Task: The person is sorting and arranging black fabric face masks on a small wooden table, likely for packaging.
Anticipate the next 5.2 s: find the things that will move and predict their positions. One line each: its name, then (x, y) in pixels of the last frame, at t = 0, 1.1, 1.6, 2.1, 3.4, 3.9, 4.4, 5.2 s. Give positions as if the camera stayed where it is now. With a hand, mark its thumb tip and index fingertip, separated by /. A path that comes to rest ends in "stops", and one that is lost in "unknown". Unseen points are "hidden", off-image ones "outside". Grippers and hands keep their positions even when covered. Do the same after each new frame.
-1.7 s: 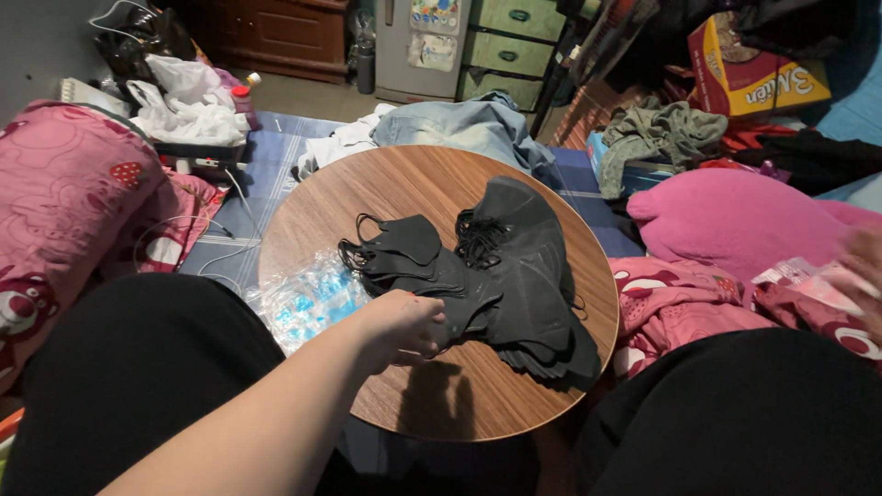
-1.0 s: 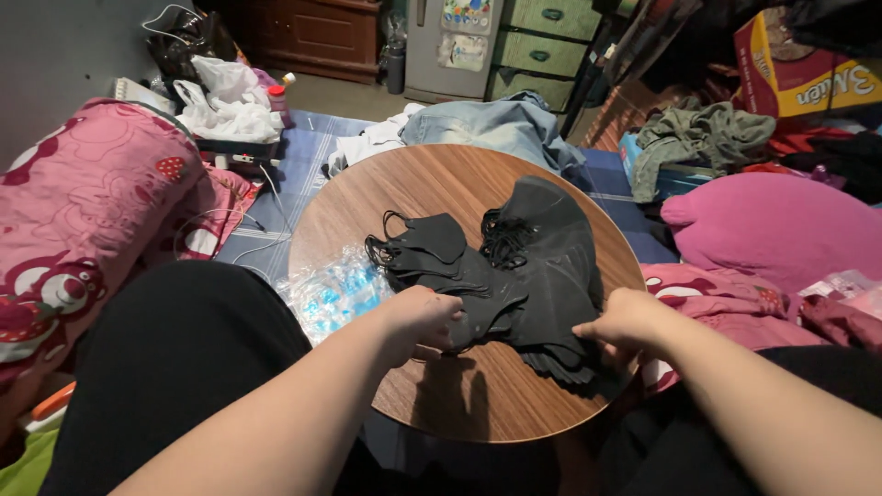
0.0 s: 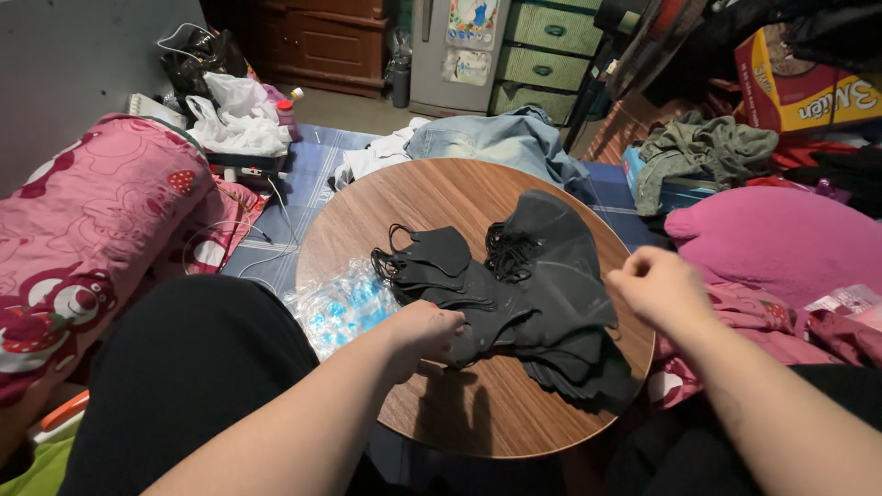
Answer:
black fabric face mask: (568, 295) (559, 263) (479, 308) (468, 299) (491, 302) (495, 300) (475, 292) (468, 289)
left hand: (470, 316)/(452, 329) (443, 278)/(457, 313) (475, 280)/(465, 289) (462, 263)/(454, 278) (462, 240)/(509, 263) (498, 262)/(502, 271) (474, 254)/(474, 263) (469, 249)/(467, 261)
right hand: (609, 286)/(619, 288) (591, 236)/(602, 224) (526, 272)/(528, 272) (514, 308)/(516, 298) (501, 269)/(513, 249) (507, 264)/(520, 252) (551, 343)/(599, 322) (556, 380)/(584, 335)

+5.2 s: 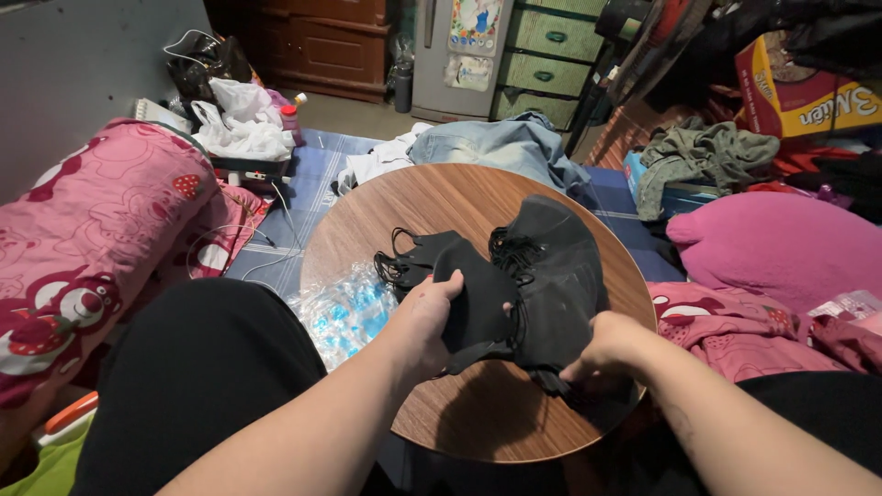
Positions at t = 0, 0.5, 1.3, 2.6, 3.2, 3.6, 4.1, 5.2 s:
black fabric face mask: (474, 295) (471, 299) (468, 322) hidden hidden hidden hidden hidden
black fabric face mask: (557, 322) (568, 276) (516, 324) (490, 308) (470, 298) (471, 298) (471, 297) hidden
black fabric face mask: hidden hidden hidden hidden (557, 323) (555, 322) (579, 274) (512, 317)
left hand: (475, 254)/(472, 266) (467, 258)/(449, 272) (499, 301)/(499, 290) (482, 272)/(479, 277) (468, 256)/(465, 267) (475, 256)/(462, 270) (471, 254)/(459, 266) (495, 239)/(519, 287)
right hand: (559, 385)/(587, 340) (593, 270)/(611, 270) (524, 288)/(521, 264) (557, 320)/(584, 312) (564, 359)/(614, 332) (564, 351)/(597, 341) (599, 252)/(623, 250) (522, 295)/(532, 280)

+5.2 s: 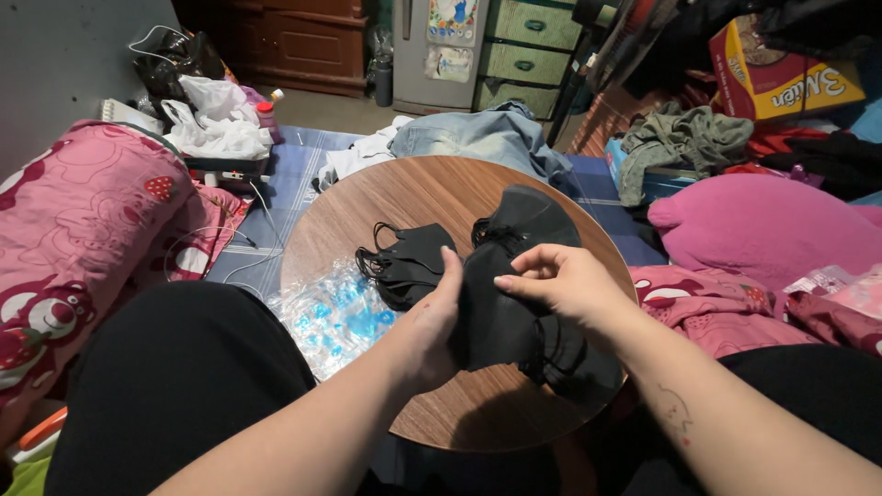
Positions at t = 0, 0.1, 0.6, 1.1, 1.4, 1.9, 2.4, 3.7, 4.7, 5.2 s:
black fabric face mask: (493, 309) (494, 312) (492, 314) (471, 286) (458, 292) (457, 292) (458, 292) (470, 301) hidden hidden
black fabric face mask: hidden hidden hidden hidden hidden (539, 311) (539, 308) (545, 246) (494, 318) (492, 307)
left hand: (471, 230)/(499, 278) (495, 236)/(494, 276) (500, 274)/(495, 283) (460, 250)/(455, 257) (450, 248)/(443, 258) (455, 247)/(442, 263) (455, 254)/(441, 271) (462, 266)/(451, 279) (509, 272)/(506, 287) (497, 272)/(494, 275)
right hand: (503, 286)/(513, 270) (503, 287)/(514, 271) (496, 282)/(511, 264) (529, 269)/(527, 270) (544, 317)/(577, 310) (544, 338)/(591, 316) (545, 338)/(582, 306) (567, 221)/(574, 207) (493, 291)/(507, 275) (490, 292)/(507, 287)

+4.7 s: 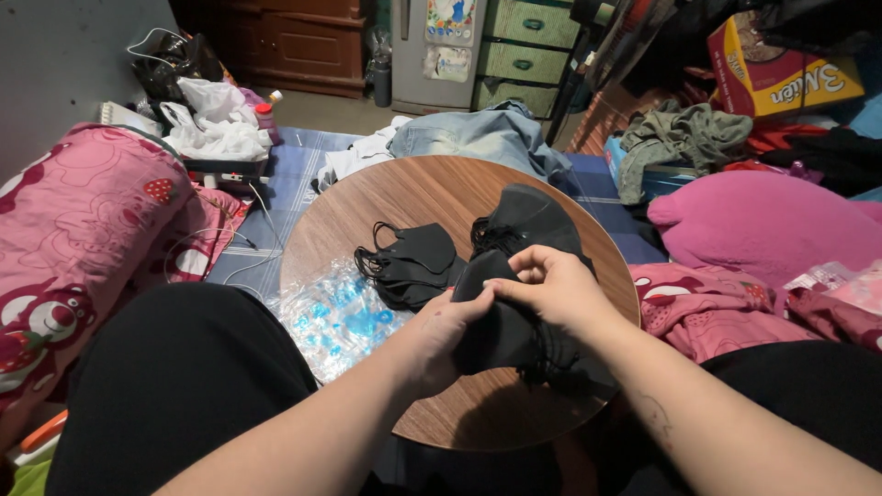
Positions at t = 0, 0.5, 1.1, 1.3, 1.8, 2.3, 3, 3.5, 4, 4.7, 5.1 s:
black fabric face mask: (492, 317) (490, 306) (456, 283) (456, 286) (460, 289) (457, 293) hidden hidden hidden hidden hidden
black fabric face mask: hidden hidden (539, 319) (539, 319) (536, 317) (533, 325) (500, 315) (501, 332) (502, 329) (458, 293) (465, 299)
left hand: (505, 271)/(503, 286) (493, 270)/(491, 274) (451, 244)/(435, 252) (451, 245)/(441, 253) (462, 253)/(448, 268) (454, 257)/(437, 271) (499, 296)/(489, 290) (524, 270)/(518, 303) (522, 301)/(513, 307) (455, 260)/(444, 264) (464, 269)/(450, 275)
right hand: (490, 290)/(504, 274) (487, 291)/(505, 286) (575, 283)/(586, 292) (557, 319)/(583, 306) (555, 330)/(579, 312) (538, 351)/(554, 322) (505, 299)/(507, 254) (500, 311)/(512, 244) (495, 299)/(516, 260) (576, 275)/(586, 297) (580, 287)/(591, 308)

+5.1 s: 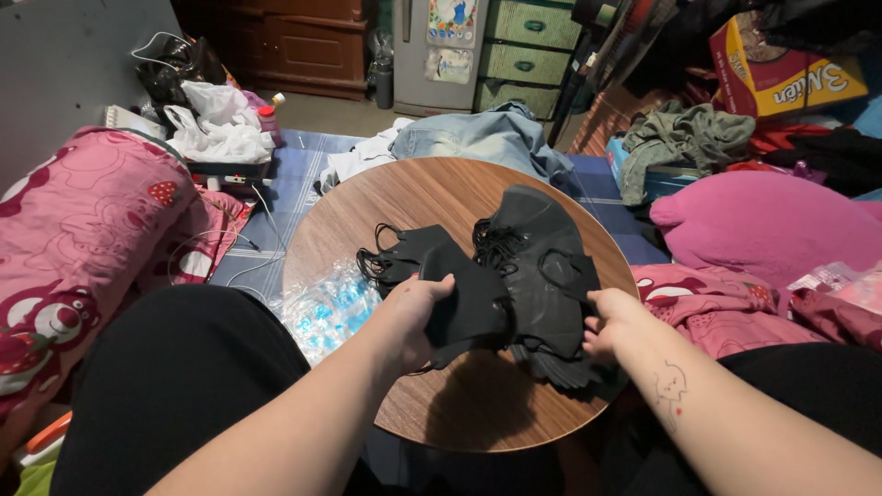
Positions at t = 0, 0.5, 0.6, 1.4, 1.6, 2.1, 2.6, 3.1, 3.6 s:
black fabric face mask: (571, 284) (605, 236) (574, 224) (483, 297) (483, 299) (484, 300) (450, 280) (454, 283) (455, 287)
left hand: (464, 269)/(451, 275) (469, 269)/(452, 277) (470, 271)/(455, 280) (445, 228)/(481, 268) (463, 226)/(488, 267) (490, 263)/(487, 271) (442, 243)/(439, 253) (448, 244)/(436, 257) (452, 242)/(427, 259)
right hand: (581, 287)/(592, 308) (614, 233)/(633, 241) (594, 220)/(618, 223) (497, 279)/(505, 256) (499, 282)/(507, 263) (483, 288)/(495, 280) (549, 280)/(576, 298) (545, 333)/(581, 326) (563, 312)/(578, 293)

